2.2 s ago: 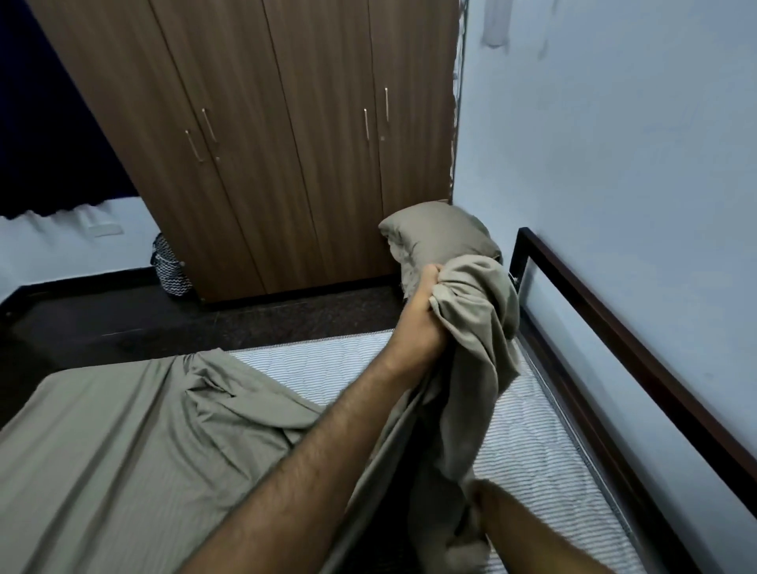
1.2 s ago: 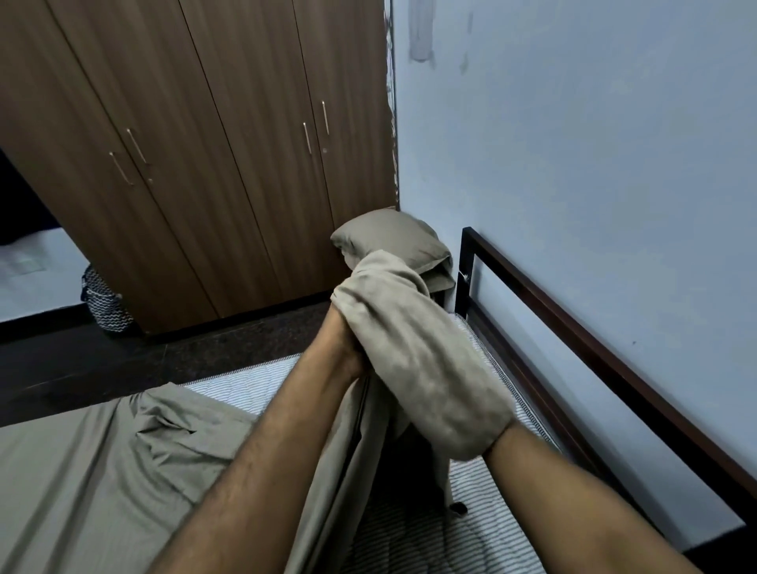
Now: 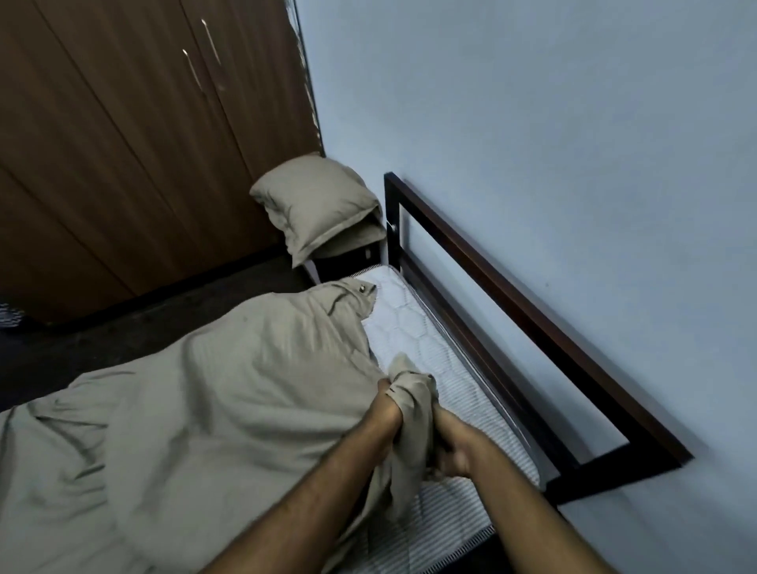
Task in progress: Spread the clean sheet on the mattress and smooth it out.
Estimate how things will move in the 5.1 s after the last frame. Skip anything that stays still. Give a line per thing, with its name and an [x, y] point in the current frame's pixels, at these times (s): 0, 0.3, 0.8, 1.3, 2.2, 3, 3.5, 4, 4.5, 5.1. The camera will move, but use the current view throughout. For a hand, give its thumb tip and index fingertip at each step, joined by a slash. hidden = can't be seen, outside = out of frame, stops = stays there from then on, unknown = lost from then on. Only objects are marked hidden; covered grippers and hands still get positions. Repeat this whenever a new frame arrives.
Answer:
olive green bed sheet: [201, 426] [234, 446] [263, 519] outside outside outside outside outside outside [385, 534]
right hand: [410, 396]/[397, 433] [473, 365]/[464, 360] [563, 453]/[517, 476] [644, 527]/[624, 504] outside outside outside outside [489, 536]/[482, 531] [507, 520]/[513, 520]

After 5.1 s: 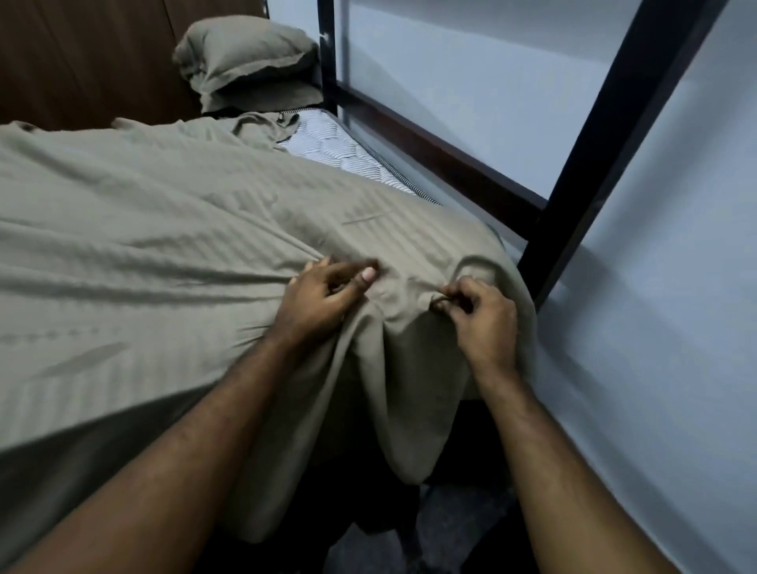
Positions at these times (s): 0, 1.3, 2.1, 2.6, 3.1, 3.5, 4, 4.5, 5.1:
olive green bed sheet: [201, 272] [306, 245] [292, 256] [284, 268] [205, 294] [92, 327] outside outside [7, 377]
left hand: [372, 269]/[377, 259] [496, 224]/[502, 217] [501, 237]/[495, 234] [493, 241]/[493, 226] [423, 367]/[439, 345] [250, 477]/[245, 456] [124, 547]/[99, 540] outside [164, 524]/[179, 506]
right hand: [437, 304]/[447, 299] [514, 334]/[518, 322] [459, 330]/[485, 318] [473, 314]/[498, 300] [458, 335]/[487, 314] [304, 418]/[305, 398] [192, 520]/[163, 505] outside [202, 511]/[210, 494]

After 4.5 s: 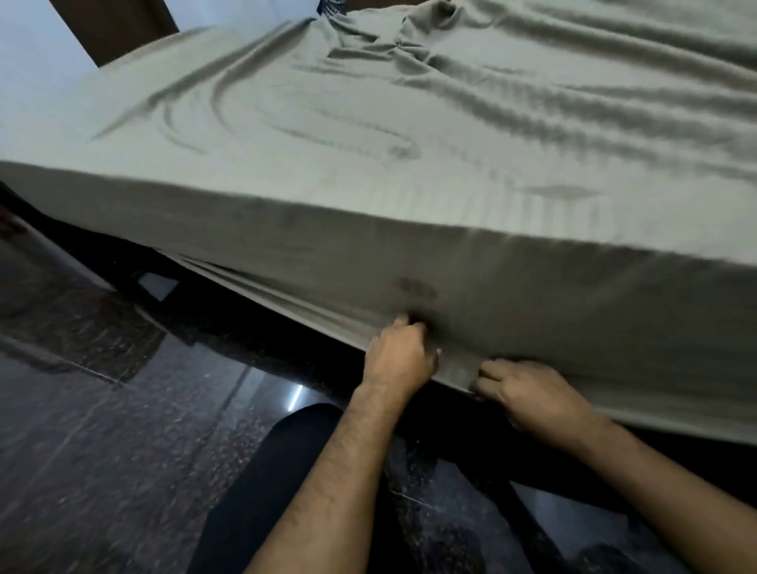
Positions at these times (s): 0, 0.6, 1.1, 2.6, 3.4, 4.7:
olive green bed sheet: [390, 166] [474, 188] [519, 194] [593, 201] [738, 223] outside
left hand: [438, 351]/[423, 336] [527, 364]/[522, 360] [581, 377]/[560, 357] [642, 400]/[655, 397] outside outside
right hand: [494, 406]/[491, 403] [552, 378]/[553, 369] [598, 412]/[603, 391] [734, 410]/[709, 392] outside outside

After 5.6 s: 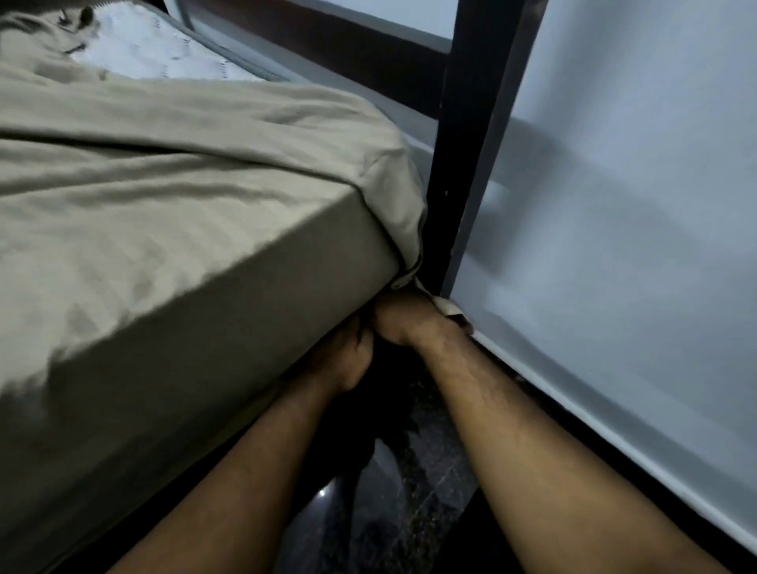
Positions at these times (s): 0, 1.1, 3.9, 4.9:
olive green bed sheet: [166, 249] [180, 237] [46, 199] outside
left hand: [366, 322]/[358, 297] [376, 301]/[364, 299] [335, 102]/[318, 105] [242, 380]/[256, 357]
right hand: [381, 308]/[379, 309] [387, 313]/[383, 313] [347, 269]/[403, 259] [360, 297]/[361, 292]

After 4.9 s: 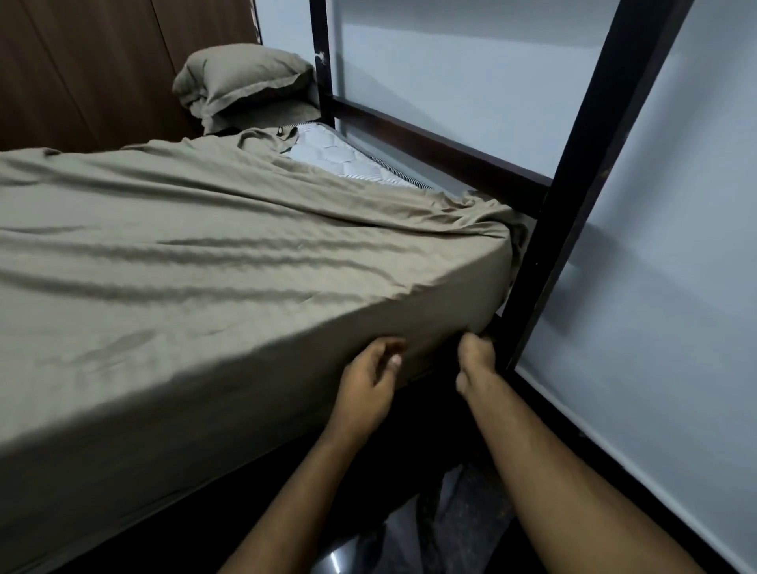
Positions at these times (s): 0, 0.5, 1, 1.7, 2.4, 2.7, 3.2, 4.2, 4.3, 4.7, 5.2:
olive green bed sheet: [201, 290] [249, 288] [245, 293] [197, 303] [147, 320] [93, 342] outside outside outside outside outside
left hand: [398, 360]/[405, 349] [444, 294]/[427, 278] [452, 271]/[434, 274] [447, 308]/[432, 293] [300, 485]/[289, 455] [194, 527]/[179, 523] outside outside outside outside outside
right hand: [462, 333]/[459, 332] [479, 308]/[456, 312] [494, 332]/[489, 326] [466, 350]/[459, 350] [394, 433]/[404, 410] [267, 512]/[241, 478] outside outside outside outside outside/[113, 552]

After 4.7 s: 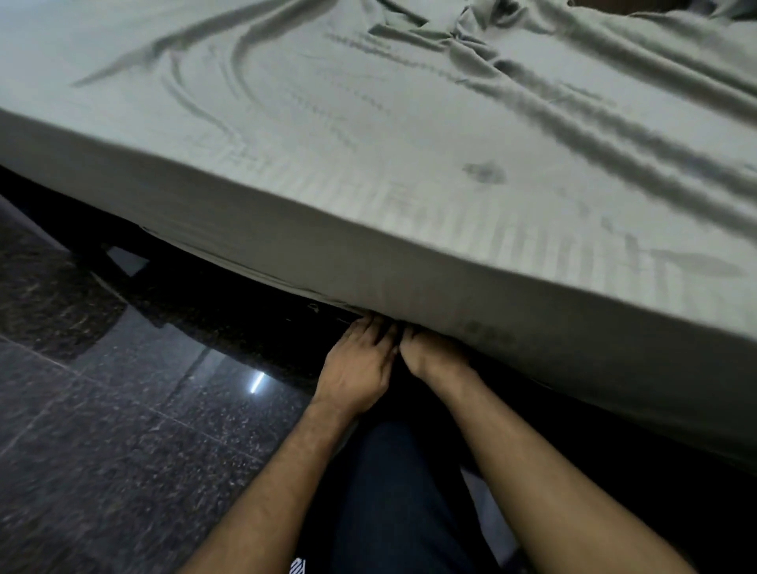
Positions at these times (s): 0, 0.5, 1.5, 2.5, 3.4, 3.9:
olive green bed sheet: [402, 166] [420, 166] [364, 159] [343, 149] [282, 108] [252, 144]
left hand: [388, 348]/[389, 328] [403, 321]/[395, 311] [293, 316]/[291, 294] [265, 271]/[262, 273] [156, 279]/[149, 250] [165, 244]/[172, 241]
right hand: [408, 333]/[411, 330] [473, 379]/[487, 377] [325, 341]/[317, 305] [293, 311]/[299, 288] [181, 281]/[183, 245] [178, 286]/[188, 253]

